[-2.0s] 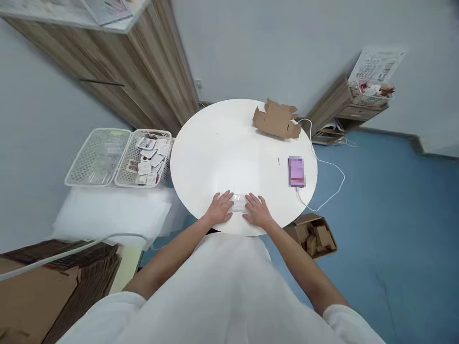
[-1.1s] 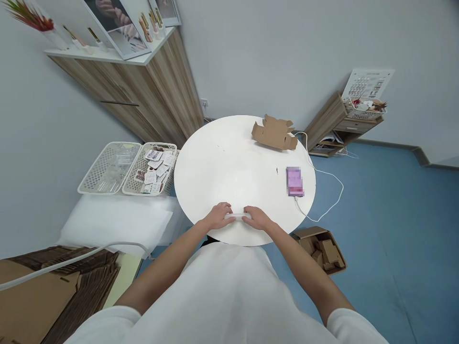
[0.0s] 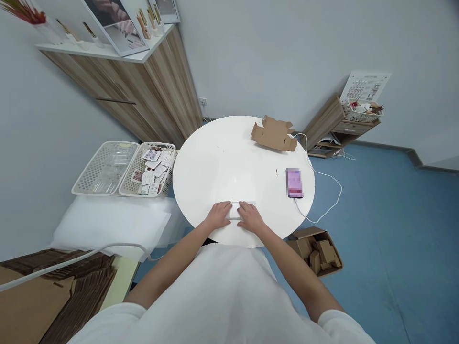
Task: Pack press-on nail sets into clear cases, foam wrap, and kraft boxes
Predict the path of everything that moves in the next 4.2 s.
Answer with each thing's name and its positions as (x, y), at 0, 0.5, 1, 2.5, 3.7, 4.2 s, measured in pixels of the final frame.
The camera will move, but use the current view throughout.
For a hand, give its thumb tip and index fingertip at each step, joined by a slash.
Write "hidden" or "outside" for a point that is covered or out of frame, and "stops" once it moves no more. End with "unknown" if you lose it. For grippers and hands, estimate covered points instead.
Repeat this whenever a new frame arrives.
white foam wrap with clear nail case: (235, 210) (236, 220) (235, 212) (234, 210) (238, 205) (233, 203)
left hand: (230, 222)/(234, 208) (234, 224)/(235, 223) (221, 207)/(221, 207) (223, 212)/(219, 217) (232, 223)/(238, 213) (236, 226)/(239, 207)
right hand: (239, 222)/(238, 212) (242, 224)/(241, 221) (251, 208)/(251, 205) (249, 210)/(248, 206) (249, 216)/(254, 209) (243, 215)/(240, 213)

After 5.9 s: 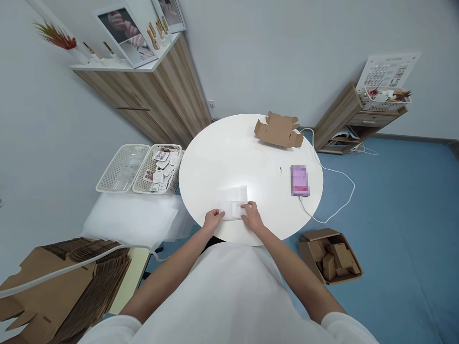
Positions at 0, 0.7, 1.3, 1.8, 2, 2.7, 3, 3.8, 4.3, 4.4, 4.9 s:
white foam wrap with clear nail case: (233, 204) (238, 200) (236, 199) (236, 202) (238, 213) (238, 208) (239, 207) (239, 207) (204, 188) (197, 182) (187, 174)
left hand: (224, 213)/(224, 215) (240, 229)/(243, 218) (237, 217)/(239, 208) (235, 223)/(238, 206) (233, 230)/(239, 216) (233, 208)/(230, 205) (233, 209)/(231, 208) (232, 212)/(231, 208) (197, 193)/(198, 190) (190, 189)/(190, 185) (186, 187)/(184, 178)
right hand: (244, 217)/(241, 208) (242, 210)/(242, 207) (243, 214)/(237, 207) (242, 222)/(235, 206) (241, 231)/(236, 216) (242, 204)/(243, 198) (244, 208)/(250, 201) (245, 213)/(247, 208) (210, 193)/(212, 190) (203, 188)/(205, 185) (194, 178)/(195, 177)

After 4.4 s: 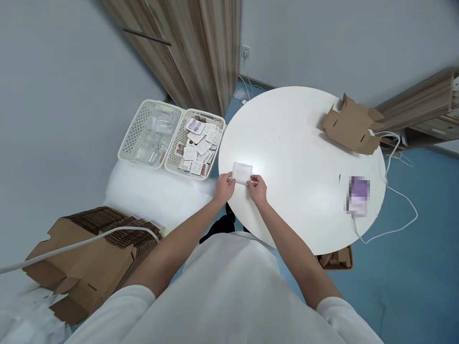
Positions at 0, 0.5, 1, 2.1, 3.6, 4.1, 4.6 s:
white foam wrap with clear nail case: (242, 173) (231, 160) stops
kraft cardboard folding box: (80, 265) (80, 265) (80, 265) (80, 265) (81, 264) (60, 281) (49, 287)
left hand: (234, 180)/(232, 173) (229, 177)/(226, 164) (230, 176)/(225, 163) (198, 252)/(196, 242) (95, 299)/(107, 285) (79, 316)/(90, 301) (77, 323)/(41, 327)
right hand: (249, 182)/(250, 178) (238, 167)/(239, 165) (238, 167)/(240, 164) (232, 223)/(230, 218) (99, 255)/(106, 245) (69, 303)/(85, 262) (44, 279)/(57, 270)

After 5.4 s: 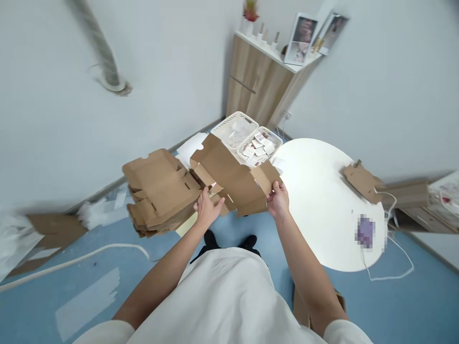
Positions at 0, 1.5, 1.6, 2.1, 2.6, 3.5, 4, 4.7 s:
kraft cardboard folding box: (233, 177) (335, 209) (333, 208) (333, 208) (338, 205) (329, 208) (325, 210) (323, 212)
left hand: (224, 199)/(209, 186) (303, 203)/(301, 194) (306, 210)/(306, 199) (302, 220)/(309, 221) (309, 218)/(315, 208) (302, 218)/(306, 196) (300, 212)/(298, 203) (295, 207)/(293, 205)
right hand: (276, 181)/(273, 180) (339, 243)/(337, 242) (338, 243)/(338, 242) (341, 221)/(343, 216) (337, 212)/(333, 207) (312, 230)/(320, 212) (309, 231)/(318, 212) (306, 237)/(318, 214)

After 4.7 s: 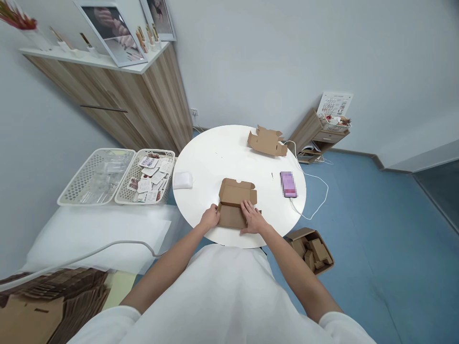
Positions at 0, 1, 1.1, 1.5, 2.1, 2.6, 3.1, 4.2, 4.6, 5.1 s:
kraft cardboard folding box: (236, 204) (237, 204) (238, 204) (236, 203) (236, 202) (236, 203) (236, 204) (237, 205) (239, 202) (241, 191)
left hand: (218, 212)/(218, 211) (227, 229)/(225, 201) (228, 229)/(226, 200) (230, 230)/(226, 200) (229, 231)/(225, 200) (229, 234)/(224, 201) (230, 234)/(225, 202) (231, 226)/(219, 203) (225, 219)/(223, 209) (226, 206)/(224, 198)
right hand: (240, 235)/(241, 203) (258, 222)/(268, 210) (259, 222)/(263, 211) (248, 218)/(251, 209) (249, 213)/(252, 214) (249, 211)/(251, 217) (251, 216)/(252, 219) (249, 222)/(254, 215) (251, 223)/(254, 215) (253, 213)/(255, 205)

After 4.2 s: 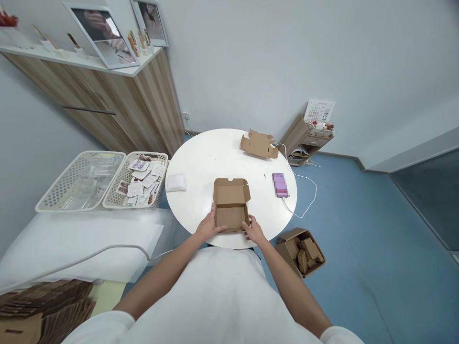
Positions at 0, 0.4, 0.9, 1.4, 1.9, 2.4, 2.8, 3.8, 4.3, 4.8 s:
white foam wrap with clear nail case: (176, 183) (176, 183) (176, 183) (176, 183) (176, 183) (188, 191) (222, 184) (235, 207) (232, 210) (231, 209)
kraft cardboard folding box: (232, 205) (233, 202) (235, 192) (236, 191) (236, 191) (236, 191) (236, 191) (236, 191) (236, 191) (236, 198)
left hand: (226, 227)/(214, 204) (220, 220)/(217, 210) (221, 207)/(219, 200) (203, 206)/(197, 202) (173, 186)/(168, 181) (182, 193)/(181, 191) (215, 186)/(213, 183) (233, 218)/(232, 207) (227, 225)/(229, 209) (228, 224)/(228, 209)
right hand: (244, 222)/(248, 215) (246, 223)/(248, 216) (247, 213)/(249, 206) (254, 211)/(258, 202) (189, 188)/(193, 185) (195, 191)/(197, 189) (231, 187)/(231, 183) (242, 213)/(239, 209) (238, 224)/(237, 211) (255, 195)/(256, 193)

